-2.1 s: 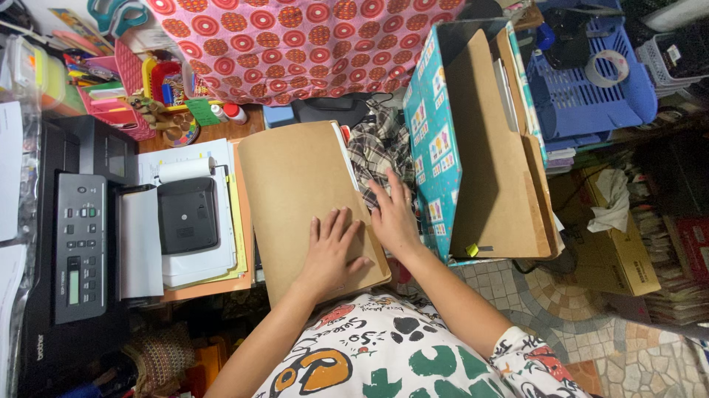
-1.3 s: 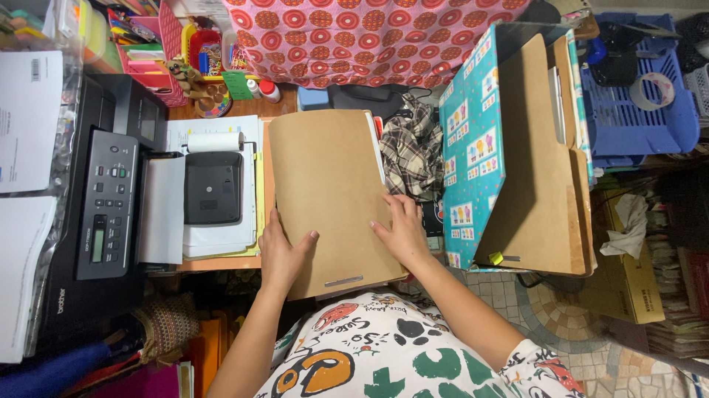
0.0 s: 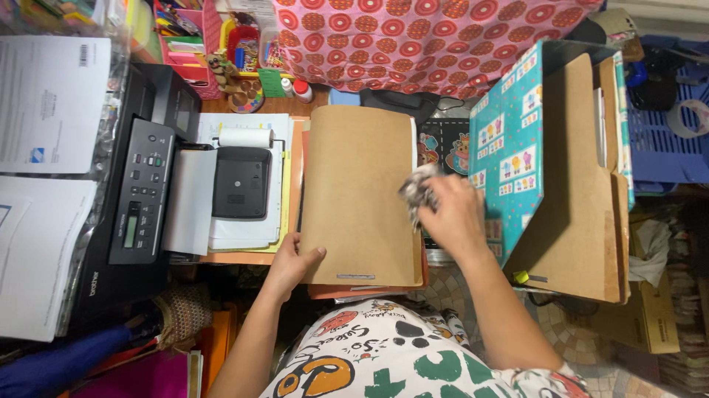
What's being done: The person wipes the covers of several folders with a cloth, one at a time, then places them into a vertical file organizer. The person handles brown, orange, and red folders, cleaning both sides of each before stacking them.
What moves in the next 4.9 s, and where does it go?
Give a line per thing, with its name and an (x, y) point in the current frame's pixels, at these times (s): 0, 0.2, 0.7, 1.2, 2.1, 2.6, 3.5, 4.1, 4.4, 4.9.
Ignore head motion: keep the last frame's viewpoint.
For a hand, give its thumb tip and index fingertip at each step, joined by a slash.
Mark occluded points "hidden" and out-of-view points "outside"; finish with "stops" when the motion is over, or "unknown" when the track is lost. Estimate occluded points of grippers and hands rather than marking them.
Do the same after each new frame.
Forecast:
brown kraft folder: (362, 197) (357, 191) (360, 201) (361, 204) (358, 190) (353, 195) (369, 157) (354, 228) stops
plaid cloth: (420, 191) (359, 230) (352, 149) (343, 138) (354, 217) (426, 225) (413, 213) (388, 196) (364, 207) (426, 173)
left hand: (323, 249)/(310, 239) (323, 252)/(314, 236) (322, 253)/(312, 227) (323, 252)/(314, 227) (320, 243)/(310, 224) (311, 241)/(310, 218) (354, 258)/(353, 244) (305, 261)/(311, 248) (304, 258)/(307, 245) (301, 254)/(302, 240)
right hand: (422, 209)/(427, 188) (346, 267)/(333, 229) (321, 169)/(318, 142) (315, 160)/(310, 133) (330, 252)/(320, 219) (424, 224)/(429, 217) (418, 213)/(423, 161) (363, 220)/(349, 193) (339, 232)/(329, 202) (401, 188)/(402, 161)

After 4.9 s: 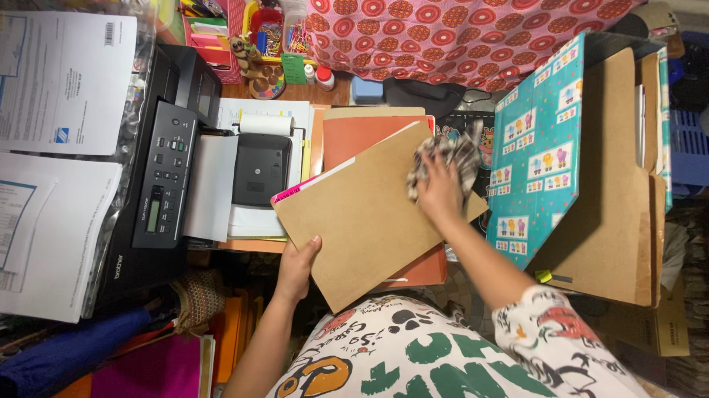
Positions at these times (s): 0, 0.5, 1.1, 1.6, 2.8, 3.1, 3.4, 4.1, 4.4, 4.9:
brown kraft folder: (371, 212) (376, 210) (329, 210) (371, 188) (592, 207) (618, 209) (617, 211) (628, 160) (605, 146) (591, 169)
plaid cloth: (446, 164) (402, 206) (451, 169) hidden (463, 187) stops
left hand: (316, 238)/(317, 225) (316, 233)/(318, 222) (263, 251)/(269, 239) (271, 213)/(278, 188) (563, 358)/(584, 328) (586, 350)/(612, 317) (621, 375)/(647, 359) (591, 292)/(637, 275) (579, 287)/(618, 265) (583, 305)/(604, 238)
right hand: (419, 178)/(421, 151) (386, 245)/(373, 207) (441, 170)/(446, 143) (476, 198)/(481, 164) (633, 340)/(637, 223) (666, 314)/(660, 231) (685, 321)/(641, 246) (664, 308)/outside (644, 285)/(675, 242) (617, 295)/(649, 273)

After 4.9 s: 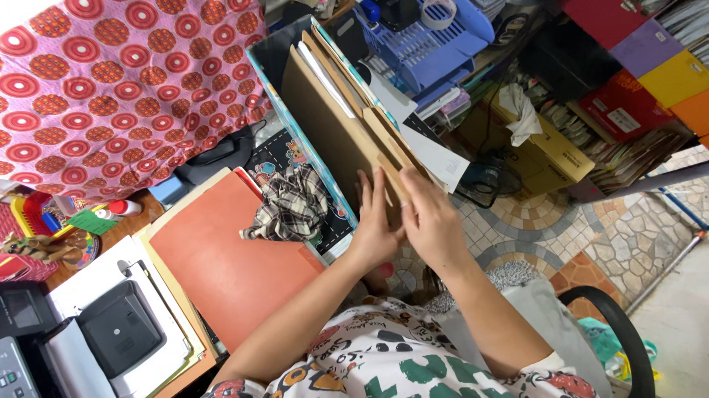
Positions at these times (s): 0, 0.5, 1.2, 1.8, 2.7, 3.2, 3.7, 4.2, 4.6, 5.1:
brown kraft folder: (338, 127) (328, 134) (339, 156) stops
orange folder: (235, 260) (235, 260) (238, 272) (242, 274) (249, 273) (258, 269) (246, 271) (247, 273) (242, 276) (228, 265)
plaid cloth: (289, 206) (289, 206) (273, 207) (243, 283) (221, 245) (204, 300) (231, 311) (251, 300) (294, 296) (309, 234)
left hand: (410, 220)/(374, 169) (395, 241)/(375, 185) (230, 326)/(181, 329) (234, 328)/(209, 333) (225, 332)/(216, 318) (237, 329)/(237, 321) (216, 331)/(217, 313) (221, 332)/(220, 314) (217, 333)/(219, 315) (199, 332)/(203, 314)
right hand: (402, 203)/(402, 172) (387, 206)/(384, 181) (280, 239)/(277, 206) (254, 295)/(231, 270) (240, 267)/(206, 245) (225, 314)/(182, 304) (257, 328)/(217, 317) (254, 324)/(225, 298) (316, 307)/(274, 288) (301, 263)/(299, 255)

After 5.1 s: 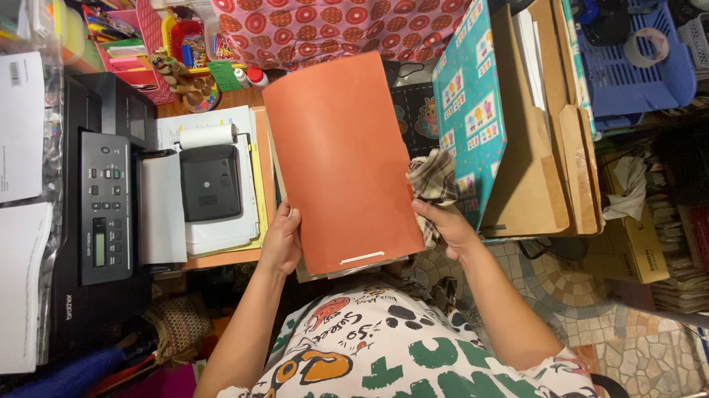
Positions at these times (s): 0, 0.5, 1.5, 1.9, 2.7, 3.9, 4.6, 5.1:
orange folder: (343, 166) (347, 151) (353, 208) (350, 213) (343, 211) (332, 189) (330, 185) (330, 183)
plaid cloth: (433, 186) (433, 183) (333, 204) (364, 161) (412, 168) (366, 212) (318, 159) (343, 200)
left hand: (297, 207)/(305, 194) (299, 198)/(307, 185) (286, 232)/(292, 216) (277, 232)/(289, 220) (278, 228)/(291, 217) (250, 215)/(266, 202) stops
right hand: (416, 207)/(410, 198) (415, 201)/(395, 201) (341, 231)/(335, 170) (361, 179)/(350, 159) (401, 187)/(409, 167) (377, 233)/(355, 212) (318, 190)/(303, 158) (339, 231)/(330, 197)

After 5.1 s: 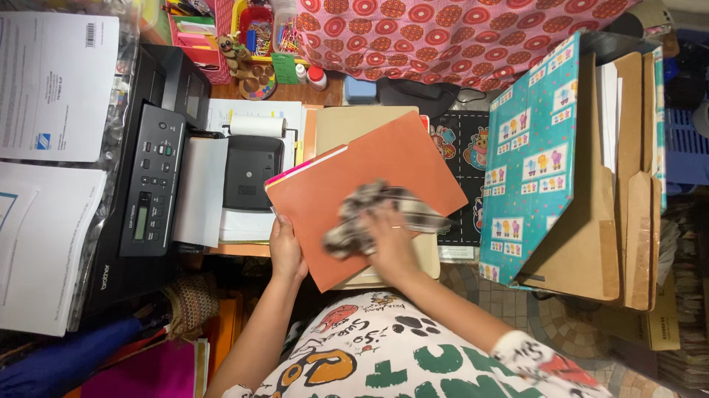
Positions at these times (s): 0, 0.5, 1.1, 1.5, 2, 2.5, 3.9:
orange folder: (366, 197) (364, 201) (366, 196) (354, 191) (365, 142) (491, 150) (609, 183)
plaid cloth: (377, 218) (415, 151) (328, 189) (433, 159) (430, 212) stops
left hand: (281, 217)/(294, 204) (283, 220)/(297, 208) (285, 224)/(294, 209) (285, 220)/(296, 206) (302, 222)/(314, 208) (469, 299)/(501, 277) (581, 302)/(636, 259)
right hand: (366, 247)/(364, 212) (398, 174)/(408, 144) (328, 220)/(314, 186) (421, 181)/(431, 152) (396, 233)/(414, 183) (511, 257)/(493, 241) (628, 304)/(649, 299)

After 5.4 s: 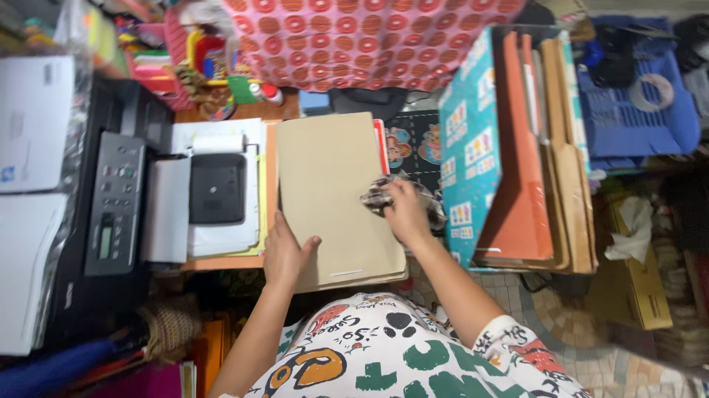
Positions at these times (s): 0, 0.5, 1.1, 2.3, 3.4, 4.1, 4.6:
beige folder: (338, 199) (332, 203) (332, 207) (328, 202) (345, 109) (334, 198) (322, 200)
plaid cloth: (399, 199) (351, 203) (328, 152) (352, 191) (395, 173) (418, 239) (389, 226)
left hand: (317, 240)/(275, 213) (308, 240)/(287, 230) (293, 246)/(291, 225) (292, 237)/(292, 218) (284, 236)/(287, 205) (270, 226)/(240, 210) (279, 227)/(272, 218)
right hand: (386, 206)/(382, 184) (357, 223)/(334, 196) (311, 156)/(302, 130) (336, 204)/(334, 180) (441, 166)/(416, 160) (402, 240)/(402, 229) (388, 247)/(398, 212)

